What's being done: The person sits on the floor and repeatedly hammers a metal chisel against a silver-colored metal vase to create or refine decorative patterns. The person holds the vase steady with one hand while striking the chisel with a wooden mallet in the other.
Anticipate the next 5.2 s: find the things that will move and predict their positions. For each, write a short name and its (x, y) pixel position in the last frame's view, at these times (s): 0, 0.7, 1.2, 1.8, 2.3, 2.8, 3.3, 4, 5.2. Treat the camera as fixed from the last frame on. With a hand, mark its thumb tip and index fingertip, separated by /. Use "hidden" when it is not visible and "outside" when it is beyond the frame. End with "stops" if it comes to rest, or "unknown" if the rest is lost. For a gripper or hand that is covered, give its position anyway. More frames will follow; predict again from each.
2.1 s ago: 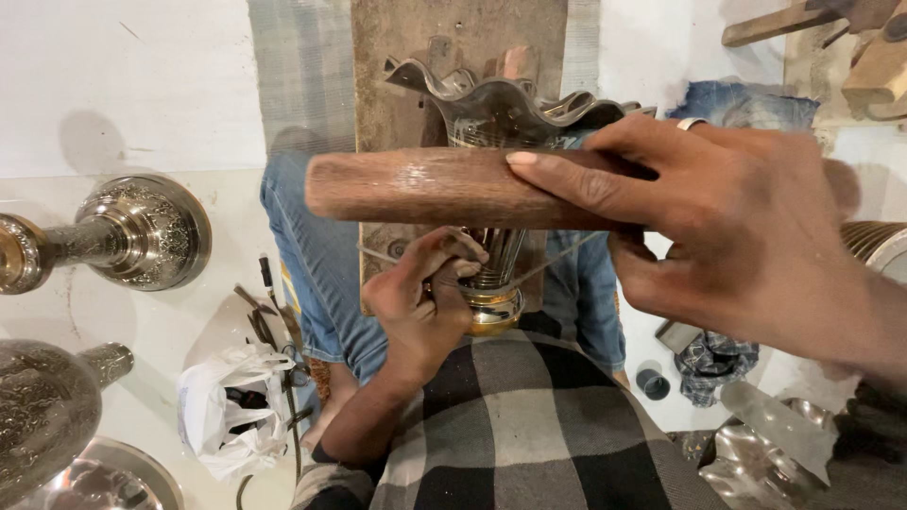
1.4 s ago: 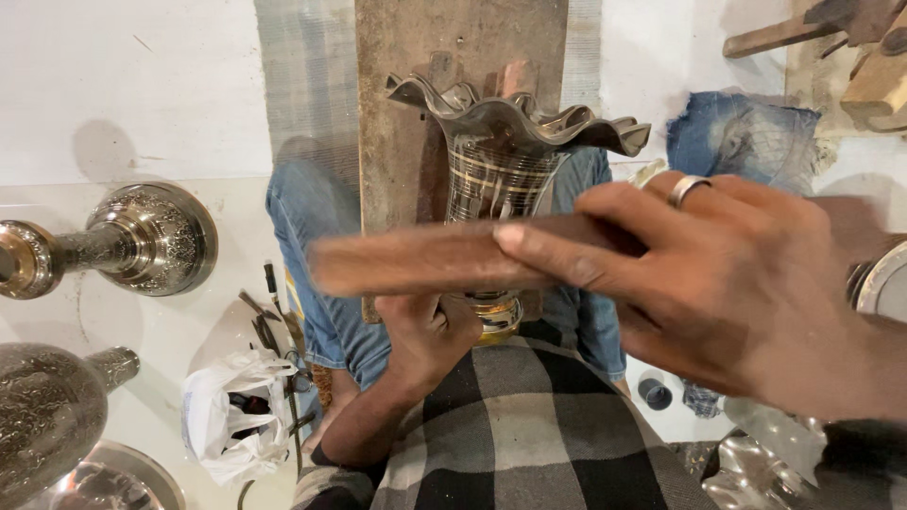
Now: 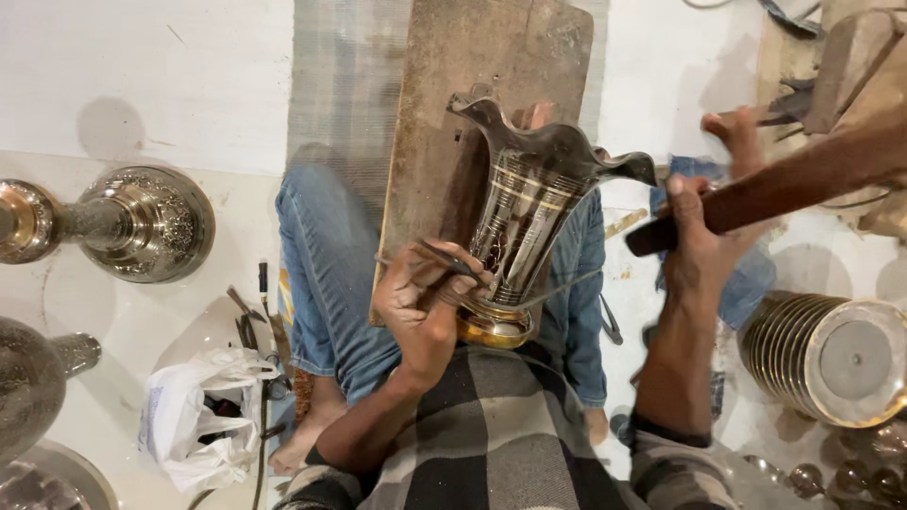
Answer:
wooden mallet stick: (801, 180) (752, 151) (629, 300) (526, 195) (620, 161) (650, 329) (642, 358) (549, 207) (557, 310)
small metal chisel: (451, 262) (420, 224) (491, 231) (477, 245) (514, 239) (554, 288) (559, 295) (464, 251) (529, 267)
left hand: (465, 274)/(453, 251) (435, 238)/(424, 213) (479, 232)/(495, 205) (473, 238)/(487, 227) (483, 268)/(514, 223) (511, 259)/(564, 271) (532, 264)/(573, 290) (458, 241)/(473, 227) (494, 238)/(540, 256)
right hand: (671, 177)/(739, 120) (641, 184)/(649, 166) (549, 307)/(560, 294) (621, 254)/(590, 181) (648, 253)/(671, 151) (615, 357)/(661, 334) (608, 373)/(634, 363) (663, 240)/(569, 189) (533, 339)/(548, 321)

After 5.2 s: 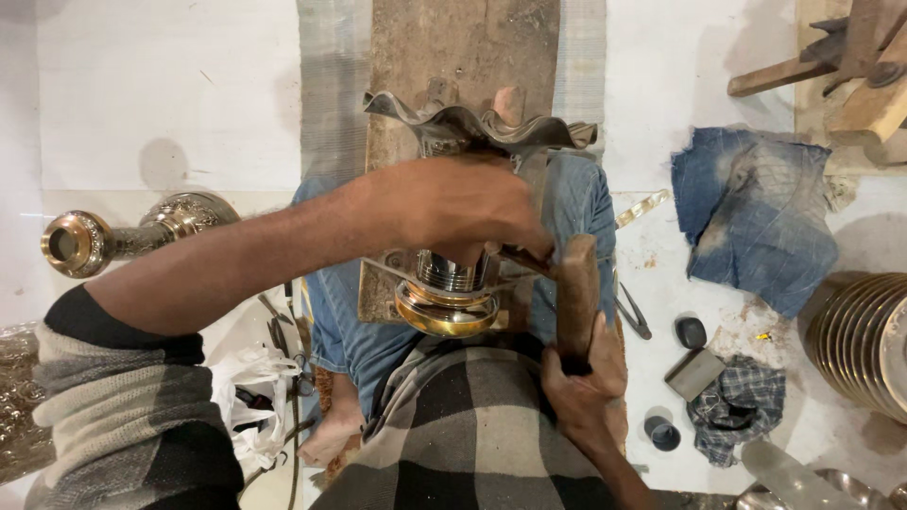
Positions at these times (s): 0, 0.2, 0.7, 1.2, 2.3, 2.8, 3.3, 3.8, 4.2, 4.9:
wooden mallet stick: (575, 305) (578, 302) (611, 296) (627, 251) (513, 202) (488, 190) (440, 175) (475, 187) (478, 167) (704, 240)
small metal chisel: (524, 259) (524, 256) (520, 248) (515, 232) (463, 253) (453, 239) (454, 238) (465, 233) (472, 230) (527, 252)
left hand: (485, 232)/(536, 248) (477, 227)/(534, 240) (466, 226)/(540, 230) (465, 233)/(526, 223) (459, 264)/(470, 220) (454, 239)/(459, 227) (447, 242)/(450, 222) (460, 247)/(470, 215) (461, 274)/(469, 214) (493, 270)/(534, 242)
right hand: (551, 336)/(567, 316) (565, 341)/(595, 312) (580, 326)/(617, 295) (614, 319)/(645, 267) (629, 218)/(559, 160) (581, 244)/(539, 167) (599, 225)/(502, 163) (599, 222)/(509, 150) (601, 203)/(532, 147) (648, 306)/(691, 256)

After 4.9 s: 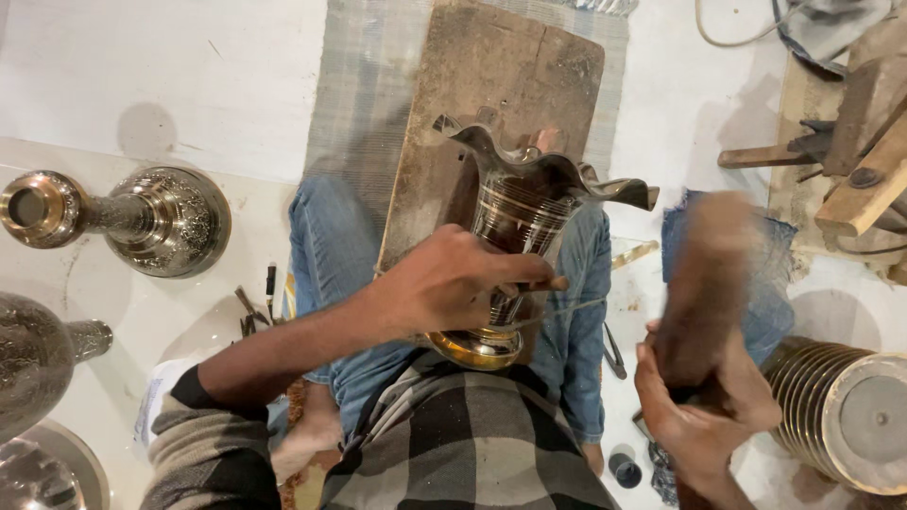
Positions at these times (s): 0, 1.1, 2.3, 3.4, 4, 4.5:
wooden mallet stick: (704, 297) (650, 335) (599, 243) (528, 210) (517, 224) (494, 238)
small metal chisel: (536, 285) (561, 288) (494, 263) (477, 245) (475, 267) hidden
left hand: (499, 297)/(545, 276) (526, 280)/(590, 286) (496, 276)/(511, 258) (491, 263)/(487, 234) (464, 290)/(464, 247) (464, 293)/(488, 262)
right hand: (643, 351)/(693, 312) (599, 387)/(639, 350) (700, 297)/(639, 186) (613, 281)/(578, 192) (617, 300)/(605, 225) (614, 274)/(569, 234)

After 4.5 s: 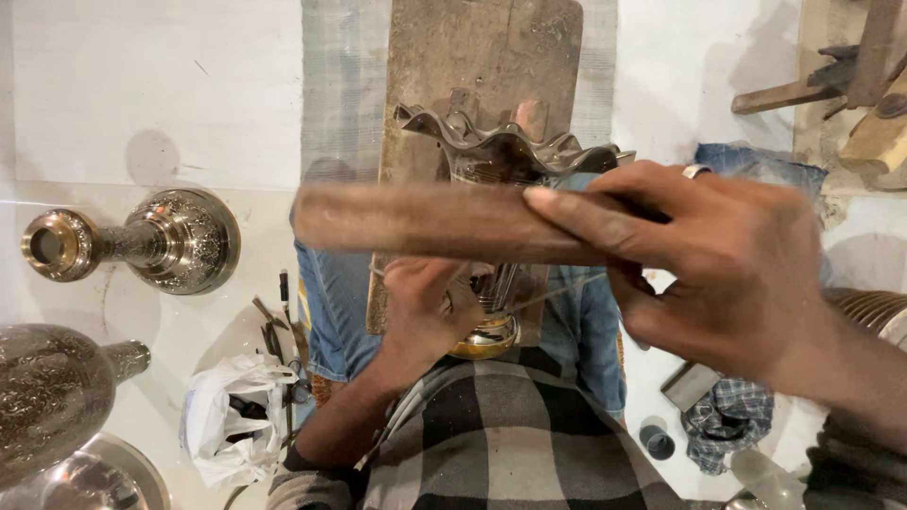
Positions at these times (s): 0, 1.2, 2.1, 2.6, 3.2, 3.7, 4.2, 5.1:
wooden mallet stick: (482, 224) (599, 279) (617, 319) (605, 338) (611, 282) (647, 282) (632, 291) (535, 161)
small metal chisel: hidden (524, 276) (543, 283) (543, 301) (536, 285) (531, 271) (515, 260) (486, 238)
left hand: (467, 282)/(485, 248) (472, 271)/(532, 257) (498, 251)/(565, 270) (519, 268)/(565, 294) (499, 268)/(546, 262) (478, 257)/(548, 259) (491, 258)/(538, 264) (481, 248)/(496, 236)
right hand: (613, 246)/(555, 211) (610, 344)/(644, 282) (571, 363)/(611, 322) (577, 362)/(629, 341) (651, 351)/(663, 287) (630, 345)/(670, 295) (700, 349)/(700, 304) (700, 252)/(585, 138)

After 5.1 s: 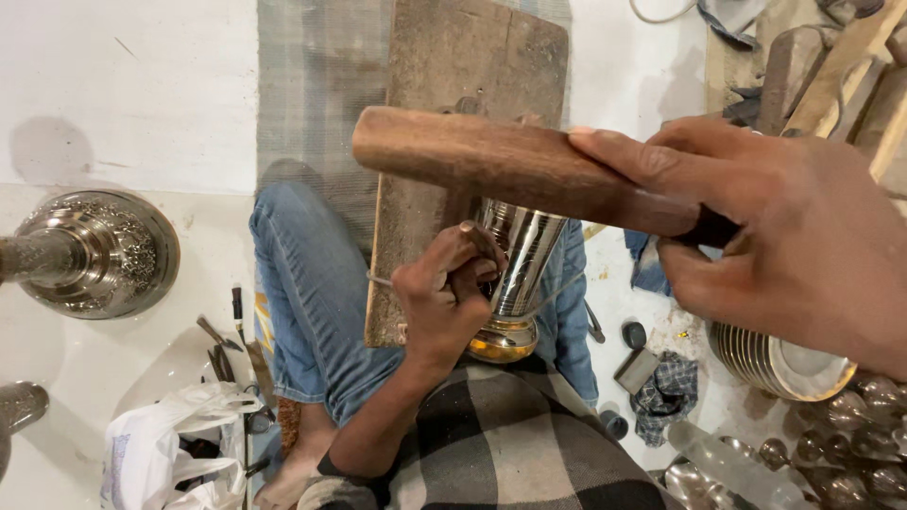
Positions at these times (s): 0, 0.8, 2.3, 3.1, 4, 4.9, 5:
wooden mallet stick: (539, 170) (536, 213) (696, 287) (639, 373) (610, 221) (614, 178) (657, 162)
small metal chisel: (479, 244) hidden (521, 262) (555, 300) (503, 236) (505, 240) (508, 247)
left hand: (473, 254)/(490, 242) (480, 244)/(493, 237) (456, 253)/(538, 246) (535, 277)/(582, 301) (470, 248)/(507, 213) (476, 272)/(503, 216) (465, 274)/(506, 223)
right hand: (685, 253)/(589, 150) (663, 249)/(557, 177) (612, 336)/(637, 310) (583, 367)/(615, 357) (687, 302)/(662, 219) (651, 273)/(669, 188) (657, 264)/(687, 176)

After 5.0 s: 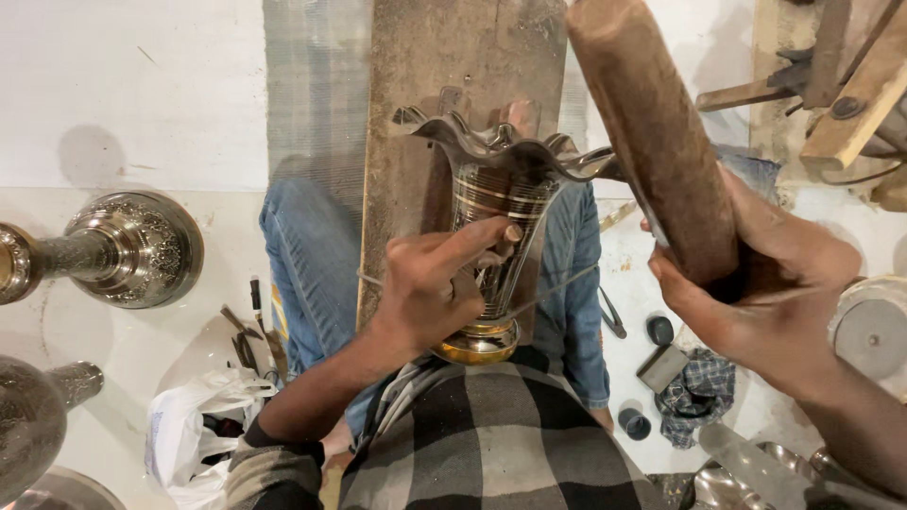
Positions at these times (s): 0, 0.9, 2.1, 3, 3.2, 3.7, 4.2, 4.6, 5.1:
wooden mallet stick: (659, 149) (622, 259) (649, 370) (590, 346) (609, 338) (759, 252) (585, 196) (601, 166) (640, 260)
small metal chisel: (505, 242) (516, 262) (545, 300) (553, 295) (558, 286) (536, 246) (486, 244) (494, 227) (558, 252)
left hand: (463, 269)/(500, 218) (459, 267)/(527, 250) (532, 268)/(575, 307) (525, 257)/(581, 294) (518, 251)/(577, 278) (486, 239)/(551, 236) (473, 232)/(493, 215) (479, 223)/(495, 202) (500, 239)/(574, 239)
right hand: (662, 262)/(690, 164) (631, 303)/(654, 265) (567, 350)/(591, 342) (565, 355)/(589, 345) (592, 353)/(620, 344) (701, 327)/(728, 294) (721, 249)/(650, 145) (715, 261)/(665, 138) (650, 324)/(679, 260)

